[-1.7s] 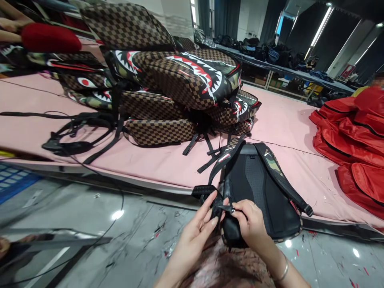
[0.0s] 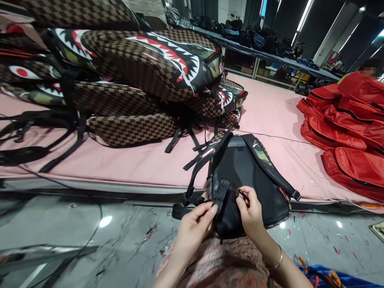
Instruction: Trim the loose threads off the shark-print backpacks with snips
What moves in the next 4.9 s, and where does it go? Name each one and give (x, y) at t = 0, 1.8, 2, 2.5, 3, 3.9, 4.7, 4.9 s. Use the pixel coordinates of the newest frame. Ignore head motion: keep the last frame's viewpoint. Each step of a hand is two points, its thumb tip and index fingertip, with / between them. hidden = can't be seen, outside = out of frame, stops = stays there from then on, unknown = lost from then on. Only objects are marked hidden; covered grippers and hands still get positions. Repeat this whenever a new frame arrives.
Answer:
black-backed shark-print backpack: (245, 184) (235, 186) (223, 184) (219, 183) (217, 182) (218, 184) (218, 180) (217, 180)
thread snips with red tassel: (243, 197) (289, 199) (268, 205) (257, 207) (254, 198) (251, 201) (238, 219) (241, 218)
left hand: (220, 207)/(221, 206) (199, 219)/(203, 201) (195, 209)/(196, 198) (236, 203)/(236, 199) (233, 200)/(234, 204) (236, 202)/(235, 205) (241, 192)/(231, 200) (236, 187)/(232, 193)
right hand: (237, 199)/(237, 193) (275, 199)/(274, 193) (255, 209)/(256, 201) (242, 214)/(244, 206) (257, 202)/(255, 197) (249, 204)/(251, 204) (245, 213)/(243, 219) (244, 217)/(241, 213)

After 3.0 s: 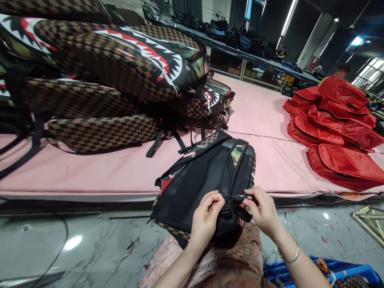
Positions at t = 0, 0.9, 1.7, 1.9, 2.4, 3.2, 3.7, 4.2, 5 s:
thread snips with red tassel: (242, 197) (240, 199) (228, 220) (231, 218) (238, 196) (235, 198) (235, 198) (238, 197) (235, 199)
left hand: (221, 201)/(223, 205) (225, 202)/(224, 206) (230, 192)/(220, 201) (224, 187)/(220, 194) (224, 190)/(220, 194) (225, 189)/(220, 196) (227, 190)/(222, 198) stops
right hand: (246, 201)/(244, 196) (238, 203)/(240, 203) (235, 213)/(232, 220) (234, 217)/(231, 213) (243, 199)/(239, 195) (241, 201)/(238, 198) (239, 201)/(237, 198) (245, 196)/(244, 196) (240, 201)/(238, 202)

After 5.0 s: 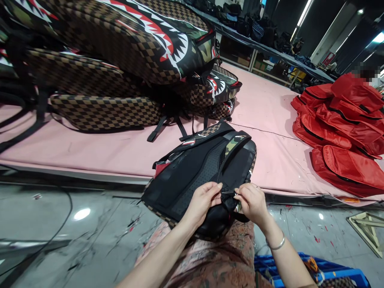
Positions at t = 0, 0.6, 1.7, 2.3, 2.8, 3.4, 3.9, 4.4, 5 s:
thread snips with red tassel: (232, 193) (238, 202) (232, 208) (236, 210) (240, 206) (242, 196) (235, 198) (234, 198) (234, 201)
left hand: (225, 185)/(218, 192) (218, 179)/(215, 182) (231, 201)/(222, 207) (224, 195)/(224, 196) (219, 192)/(217, 200) (222, 192)/(218, 200) (223, 191)/(215, 202) (225, 191)/(216, 203) unknown
right hand: (237, 195)/(234, 196) (232, 201)/(230, 201) (232, 202)/(227, 201) (235, 204)/(231, 201) (234, 205)/(230, 200) (243, 199)/(240, 192) (240, 202)/(238, 195) (239, 201)/(236, 197) (234, 197)/(228, 193)

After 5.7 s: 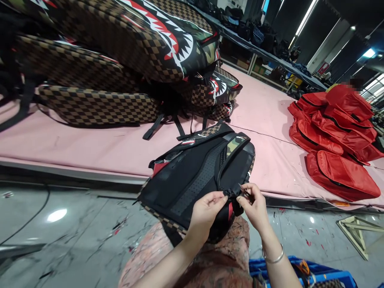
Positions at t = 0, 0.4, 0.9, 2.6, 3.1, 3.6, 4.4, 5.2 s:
black-backed shark-print backpack: (198, 178) (198, 180) (199, 178) hidden hidden (208, 180) (200, 176) (201, 177)
thread snips with red tassel: (246, 194) (236, 195) (236, 196) hidden hidden (254, 208) (227, 198) (235, 187)

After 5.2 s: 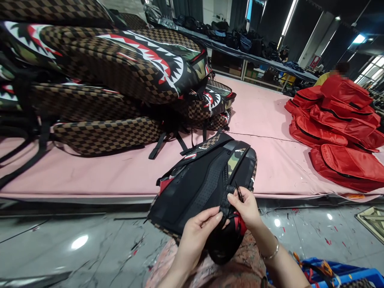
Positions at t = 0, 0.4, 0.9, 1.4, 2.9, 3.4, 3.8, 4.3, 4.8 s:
black-backed shark-print backpack: (205, 188) (204, 187) (204, 188) (203, 194) (203, 191) (207, 195) (211, 199) (217, 206) (216, 205)
thread snips with red tassel: (239, 194) (231, 204) (228, 207) (257, 194) (193, 166) (206, 176) (221, 179) (204, 180) (203, 182)
left hand: (223, 216)/(221, 210) (217, 212)/(218, 205) (220, 214)/(222, 207) (181, 211)/(185, 237) (185, 163)/(187, 166) unknown
right hand: (228, 197)/(233, 199) (237, 206)/(233, 204) (235, 208)/(231, 206) (253, 193)/(251, 189) (191, 168)/(196, 165) (203, 179)/(205, 176) (219, 184)/(219, 180) (206, 180)/(207, 179) (206, 184)/(207, 181)

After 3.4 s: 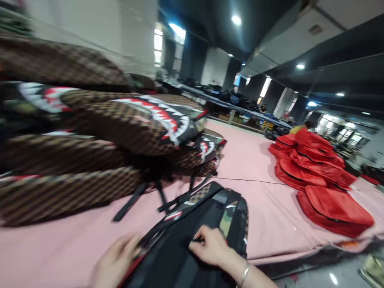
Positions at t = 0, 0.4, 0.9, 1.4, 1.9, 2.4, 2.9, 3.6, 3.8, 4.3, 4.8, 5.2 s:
black-backed shark-print backpack: (194, 273) (201, 279) outside outside (206, 287) (205, 286) (208, 283) (205, 279) (205, 277) (204, 276) (201, 273) (211, 279)
thread snips with red tassel: (197, 241) (215, 243) (195, 247) (193, 250) (198, 251) (192, 252) (206, 237) (205, 232) (193, 227) (192, 231) (213, 216) (222, 213)
right hand: (193, 247)/(196, 241) (213, 252)/(213, 246) (198, 248)/(198, 246) (197, 254)/(198, 249) (197, 254)/(197, 251) (196, 255)/(196, 252) (207, 236)/(206, 241) (203, 232)/(205, 232) (197, 230)/(198, 229) (194, 233)/(194, 231) (214, 217)/(212, 215) (224, 217)/(222, 210)

